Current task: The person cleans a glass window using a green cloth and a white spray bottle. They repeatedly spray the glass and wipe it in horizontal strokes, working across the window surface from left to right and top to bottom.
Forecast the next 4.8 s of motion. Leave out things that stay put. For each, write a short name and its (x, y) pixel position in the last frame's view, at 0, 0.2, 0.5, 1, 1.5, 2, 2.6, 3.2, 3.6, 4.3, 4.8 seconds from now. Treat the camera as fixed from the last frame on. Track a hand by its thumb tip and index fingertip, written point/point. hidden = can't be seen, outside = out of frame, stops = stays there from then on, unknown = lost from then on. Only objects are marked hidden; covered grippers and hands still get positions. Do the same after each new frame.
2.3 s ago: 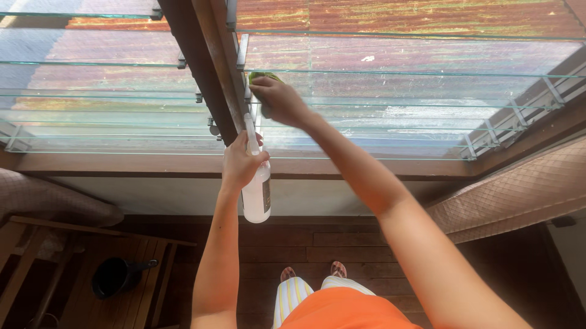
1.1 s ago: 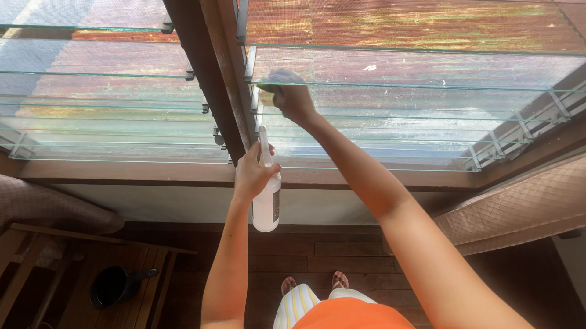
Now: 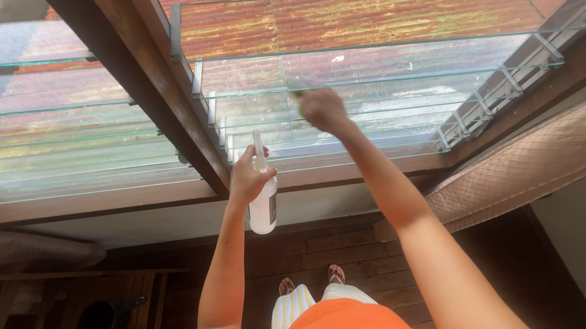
white spray bottle: (262, 197) (262, 197) (250, 199) (284, 192) (313, 185) (344, 176) (365, 184) (368, 184) (374, 185) (366, 184) (348, 179)
green cloth: (298, 91) (330, 90) (234, 101) (314, 100) (408, 99) (372, 89) (457, 86) (469, 86) (454, 87) (432, 88) (412, 87)
left hand: (273, 171)/(265, 152) (272, 170)/(262, 152) (257, 172)/(245, 156) (295, 168)/(287, 150) (328, 165)/(321, 146) (358, 159)/(353, 137) (383, 169)/(377, 148) (388, 171)/(385, 147) (394, 171)/(393, 148) (388, 170)/(383, 148) (364, 163)/(360, 140)
right hand: (304, 100)/(296, 90) (333, 94)/(333, 82) (240, 125)/(228, 93) (320, 109)/(315, 92) (408, 116)/(408, 88) (376, 102)/(374, 95) (461, 83)/(470, 66) (468, 86)/(476, 76) (454, 95)/(456, 88) (440, 96)/(433, 86) (410, 88)/(415, 95)

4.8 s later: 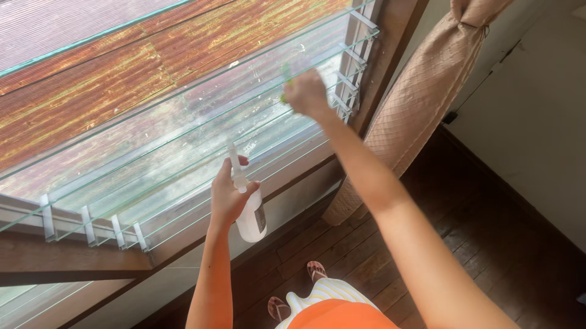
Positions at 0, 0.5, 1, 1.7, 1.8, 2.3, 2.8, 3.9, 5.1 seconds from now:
white spray bottle: (248, 207) (238, 220) (235, 223) (160, 279) (157, 283) (152, 285) (179, 264) (251, 216) (215, 237)
green cloth: (287, 82) (285, 94) (268, 108) (223, 123) (245, 113) (126, 165) (152, 157) (329, 67) (237, 107)
left hand: (257, 185)/(245, 163) (252, 191)/(244, 169) (241, 198)/(228, 178) (157, 254)/(132, 241) (153, 257)/(128, 245) (147, 261)/(123, 248) (176, 241)/(155, 224) (258, 192)/(242, 172) (215, 211)/(198, 196)
right hand: (286, 85)/(296, 87) (287, 102)/(293, 102) (268, 106)/(268, 98) (230, 128)/(211, 117) (257, 118)/(236, 104) (137, 167)/(112, 160) (163, 159)/(142, 151) (326, 67)/(330, 66) (241, 120)/(235, 99)

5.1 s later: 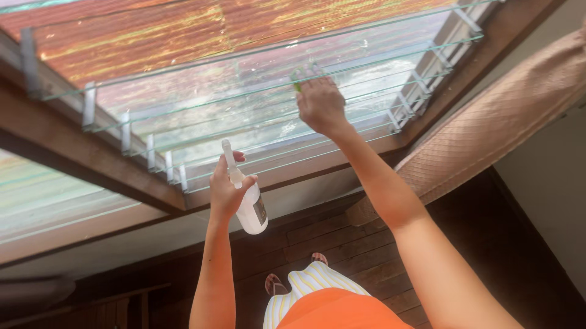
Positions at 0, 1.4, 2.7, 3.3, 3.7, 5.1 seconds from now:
white spray bottle: (248, 201) (236, 217) (250, 212) (316, 186) (342, 168) (377, 138)
green cloth: (299, 80) (291, 111) (265, 112) (397, 86) (409, 109) (415, 23)
left hand: (254, 176)/(241, 157) (240, 192)/(226, 172) (258, 188)/(247, 166) (331, 168)/(324, 144) (366, 152)/(367, 123) (404, 115)/(412, 96)
right hand: (299, 95)/(299, 73) (296, 123)/(283, 117) (269, 128)/(260, 109) (398, 91)/(396, 75) (424, 103)/(415, 94) (407, 44)/(403, 28)

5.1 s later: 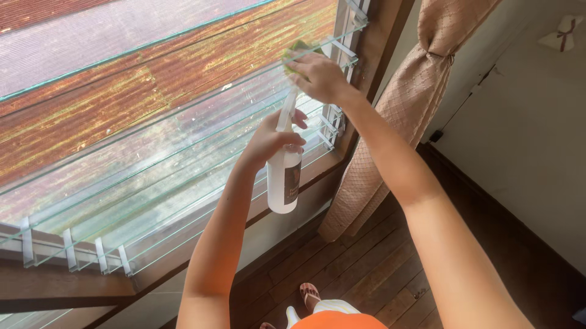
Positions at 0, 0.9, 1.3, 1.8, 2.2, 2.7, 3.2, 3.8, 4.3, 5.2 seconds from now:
white spray bottle: (285, 167) (267, 173) (254, 188) (219, 201) (189, 219) (216, 205) (151, 246) (143, 251) (121, 271) (94, 303)
green cloth: (296, 56) (303, 53) (305, 68) (232, 77) (276, 67) (265, 78) (152, 111) (204, 94) (119, 124) (35, 181)
left hand: (300, 141)/(304, 121) (280, 148)/(280, 124) (270, 151)/(271, 135) (224, 171)/(218, 146) (194, 189)/(186, 166) (227, 166)/(230, 152) (153, 213)/(142, 189) (142, 215)/(134, 194) (115, 237)/(105, 214) (83, 274)/(62, 251)
right hand: (294, 75)/(289, 62) (295, 58)/(298, 43) (306, 58)/(306, 53) (227, 90)/(226, 70) (276, 65)/(270, 49) (265, 79)/(259, 57) (144, 131)/(138, 105) (195, 101)/(196, 86) (112, 146)/(110, 123) (63, 188)/(22, 184)

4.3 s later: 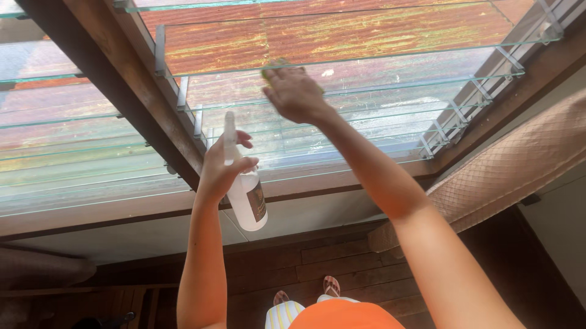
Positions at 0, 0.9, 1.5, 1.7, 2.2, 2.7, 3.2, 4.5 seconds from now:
white spray bottle: (244, 190) (214, 206) (209, 214) (207, 215) (209, 218) (209, 217) (220, 210) (217, 208)
green cloth: (275, 72) (202, 94) (193, 106) (219, 108) (201, 100) (202, 100) (221, 100) (207, 85)
left hand: (253, 160)/(248, 140) (217, 179)/(206, 155) (213, 184)/(202, 161) (212, 187)/(202, 163) (216, 189)/(206, 166) (219, 190)/(209, 166) (229, 184)/(220, 159) (220, 181)/(207, 156)
right hand: (264, 88)/(266, 69) (217, 107)/(193, 92) (192, 130)/(183, 105) (211, 101)/(199, 87) (183, 77)/(183, 70) (188, 80)/(187, 83) (205, 86)/(194, 81) (204, 106)/(189, 86)

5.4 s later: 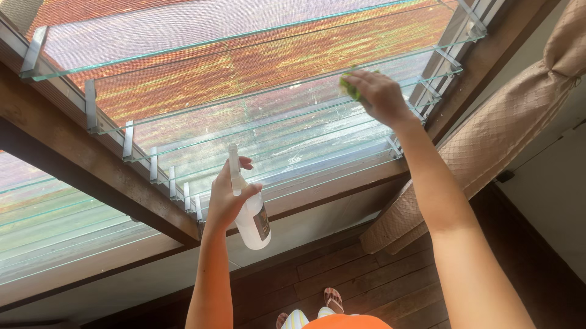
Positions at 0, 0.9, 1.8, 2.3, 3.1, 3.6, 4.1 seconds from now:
white spray bottle: (250, 214) (278, 206) (315, 196) (305, 203) (263, 210) (215, 226) (193, 230)
green cloth: (352, 85) (365, 84) (415, 82) (415, 69) (347, 90) (237, 103) (166, 135)
left hand: (258, 189)/(249, 163) (292, 184)/(285, 158) (333, 177)/(327, 150) (322, 182)/(314, 156) (272, 187)/(266, 159) (220, 202)/(210, 174) (191, 204)/(182, 179)
right hand: (349, 88)/(343, 78) (365, 72)/(353, 65) (419, 62)/(411, 55) (424, 70)/(413, 55) (355, 92)/(345, 83) (232, 108)/(225, 98) (171, 161)/(154, 138)

